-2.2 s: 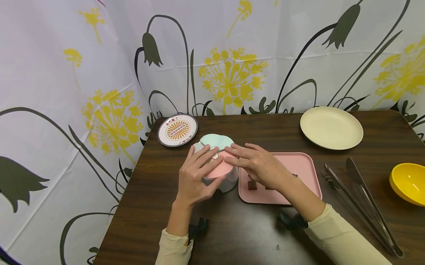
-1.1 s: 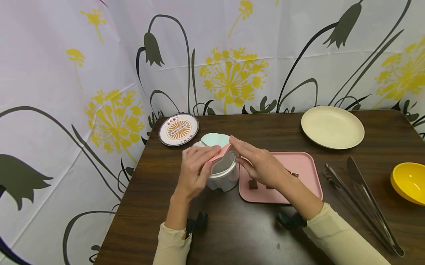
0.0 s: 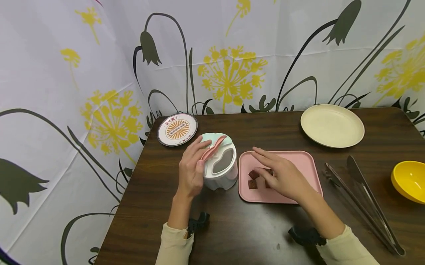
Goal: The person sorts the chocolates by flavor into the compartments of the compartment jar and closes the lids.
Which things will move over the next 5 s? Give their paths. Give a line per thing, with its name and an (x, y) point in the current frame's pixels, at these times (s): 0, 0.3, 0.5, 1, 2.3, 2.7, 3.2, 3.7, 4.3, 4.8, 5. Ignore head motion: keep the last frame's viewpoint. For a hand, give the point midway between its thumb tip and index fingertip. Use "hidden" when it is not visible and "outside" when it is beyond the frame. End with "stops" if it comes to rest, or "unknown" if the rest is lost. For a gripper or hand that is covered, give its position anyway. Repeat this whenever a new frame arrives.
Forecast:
metal tongs: (365, 202) (365, 202) (365, 202) (358, 195) (335, 190) (324, 189) (322, 189) (316, 183) (269, 171) (253, 169) (253, 169)
dark striped chocolate: (294, 177) (294, 177) (294, 177) (294, 177) (294, 177) (294, 177) (294, 176) (288, 168) (240, 159) (224, 157) (224, 157)
right hand: (246, 161) (301, 165) (331, 171) (354, 195) (330, 194) (321, 193) (321, 193) (318, 191) (273, 178) (255, 175) (254, 174)

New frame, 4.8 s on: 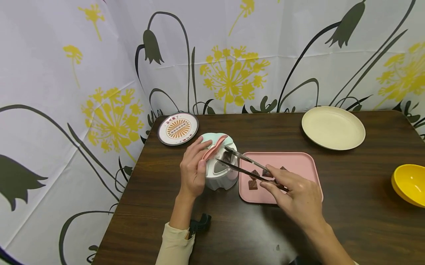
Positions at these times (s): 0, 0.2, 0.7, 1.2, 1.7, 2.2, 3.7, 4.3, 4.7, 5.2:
metal tongs: (255, 169) (255, 169) (256, 166) (289, 164) (310, 174) (308, 178) (306, 177) (306, 176) (307, 174) (303, 176)
right hand: (256, 176) (255, 175) (257, 174) (286, 173) (306, 180) (304, 182) (303, 180) (302, 180) (302, 178) (299, 180)

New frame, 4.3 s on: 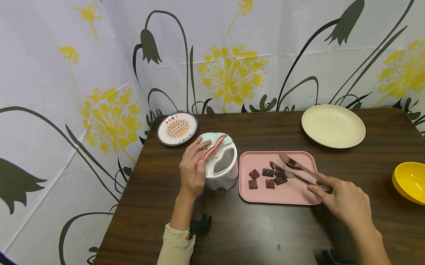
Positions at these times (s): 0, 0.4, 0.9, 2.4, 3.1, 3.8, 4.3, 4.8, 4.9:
dark striped chocolate: (279, 173) (278, 172) (277, 172) (283, 169) (282, 170) (283, 170) (288, 168) (290, 162) (288, 159)

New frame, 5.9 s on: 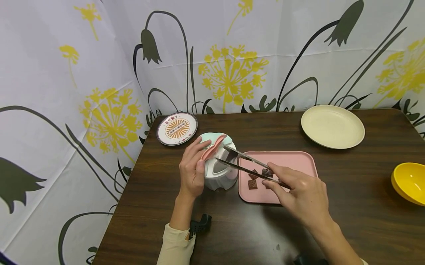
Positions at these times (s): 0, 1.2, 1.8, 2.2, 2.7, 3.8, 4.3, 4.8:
metal tongs: (253, 166) (261, 162) (300, 168) (309, 182) (308, 186) (308, 187) (308, 184) (308, 183)
right hand: (258, 173) (264, 170) (299, 174) (307, 187) stops

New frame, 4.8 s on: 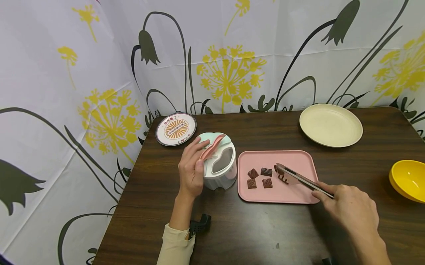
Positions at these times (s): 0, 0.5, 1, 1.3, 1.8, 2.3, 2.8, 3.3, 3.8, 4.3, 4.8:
metal tongs: (306, 182) (302, 174) (278, 165) (259, 162) (252, 163) (251, 164) (255, 163) (282, 162) (289, 169) (288, 175) (289, 177)
dark striped chocolate: (282, 174) (276, 164) (248, 155) (227, 153) (224, 155) hidden hidden hidden hidden hidden hidden
right hand: (306, 188) (303, 180) (278, 171) (258, 166) (251, 168) (252, 169) (256, 169) (280, 170) (287, 174) (285, 179) (287, 181)

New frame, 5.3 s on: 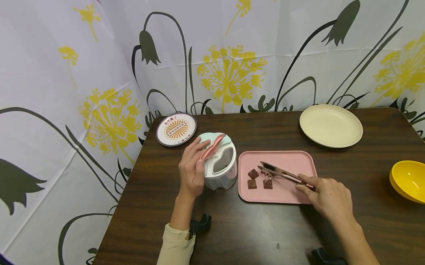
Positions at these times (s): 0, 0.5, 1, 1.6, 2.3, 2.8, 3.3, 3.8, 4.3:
metal tongs: (291, 177) (290, 172) (283, 163) (257, 165) (256, 165) (259, 165) (255, 165) (258, 163) (260, 161)
dark striped chocolate: (268, 169) (268, 162) (258, 152) (226, 158) (226, 159) (227, 159) (225, 163) (227, 159) hidden
right hand: (288, 180) (290, 178) (285, 170) (259, 168) (258, 168) (264, 167) (263, 164) stops

